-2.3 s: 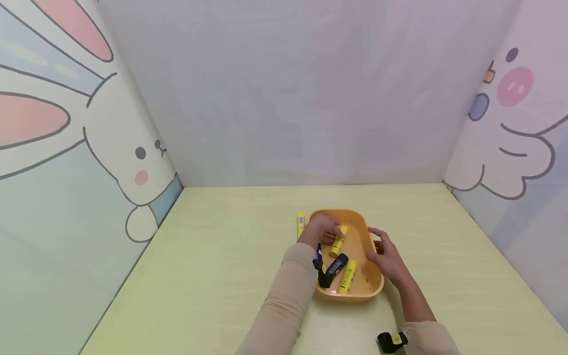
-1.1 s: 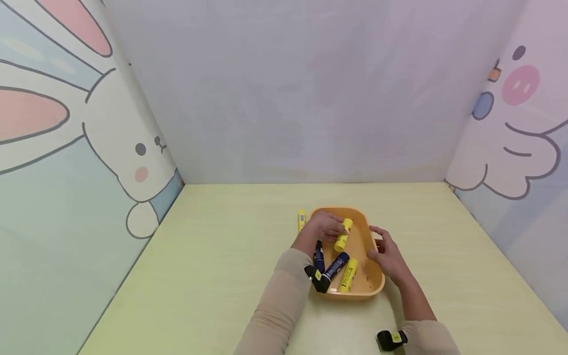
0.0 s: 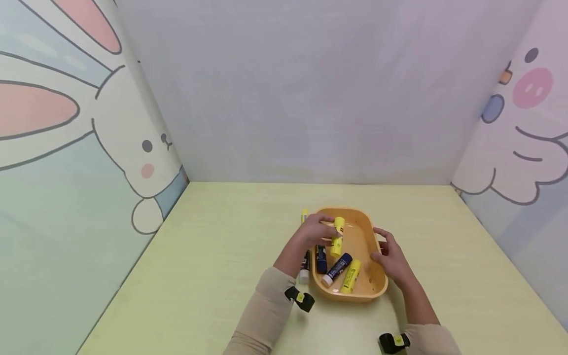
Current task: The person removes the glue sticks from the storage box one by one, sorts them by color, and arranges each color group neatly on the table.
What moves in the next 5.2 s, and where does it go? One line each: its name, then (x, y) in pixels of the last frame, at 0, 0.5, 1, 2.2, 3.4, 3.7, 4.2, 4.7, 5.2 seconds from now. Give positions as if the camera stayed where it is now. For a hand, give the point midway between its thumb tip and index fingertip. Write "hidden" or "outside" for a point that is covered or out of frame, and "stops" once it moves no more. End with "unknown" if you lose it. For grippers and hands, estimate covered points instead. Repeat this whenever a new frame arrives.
yellow glue stick: (338, 237) (330, 237) (317, 236) (287, 230) (284, 226) stops
left hand: (341, 230) (332, 230) (318, 229) (285, 224) (283, 219) stops

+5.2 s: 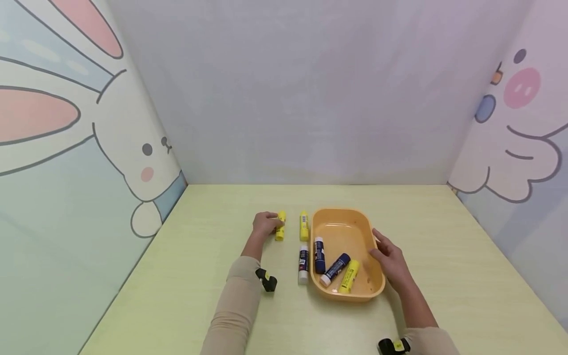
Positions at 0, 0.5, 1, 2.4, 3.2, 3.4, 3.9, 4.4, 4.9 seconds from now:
left hand: (280, 221) (280, 221) (280, 221) (284, 216) (306, 222) (313, 225) (330, 229) (343, 236) (349, 239)

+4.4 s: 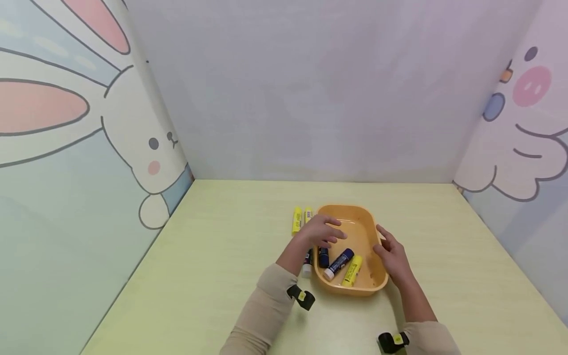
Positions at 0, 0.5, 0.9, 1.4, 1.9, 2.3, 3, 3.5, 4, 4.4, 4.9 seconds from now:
left hand: (346, 232) (353, 236) (353, 242) (356, 248) (351, 256) (350, 260) (351, 265) (353, 257) (353, 256) (351, 255) (349, 260)

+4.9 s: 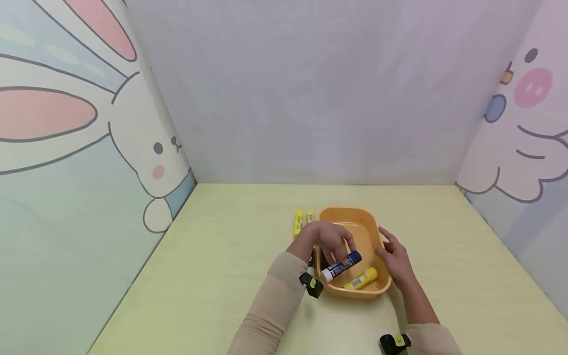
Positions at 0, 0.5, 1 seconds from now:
dark blue glue stick: (342, 266) (333, 266) (324, 264)
left hand: (352, 262) (342, 263) (331, 257)

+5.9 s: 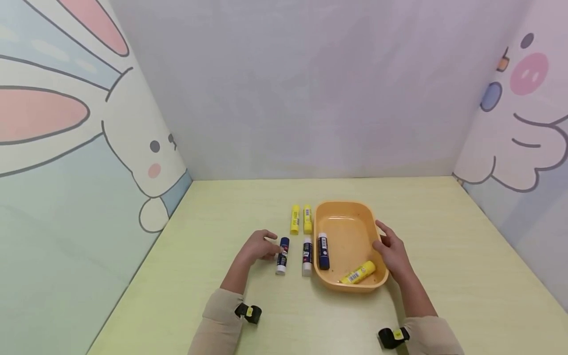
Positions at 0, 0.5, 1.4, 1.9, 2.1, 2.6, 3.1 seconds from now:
left hand: (279, 246) (288, 240) (312, 234) (323, 230) (330, 229) (344, 227) (349, 227)

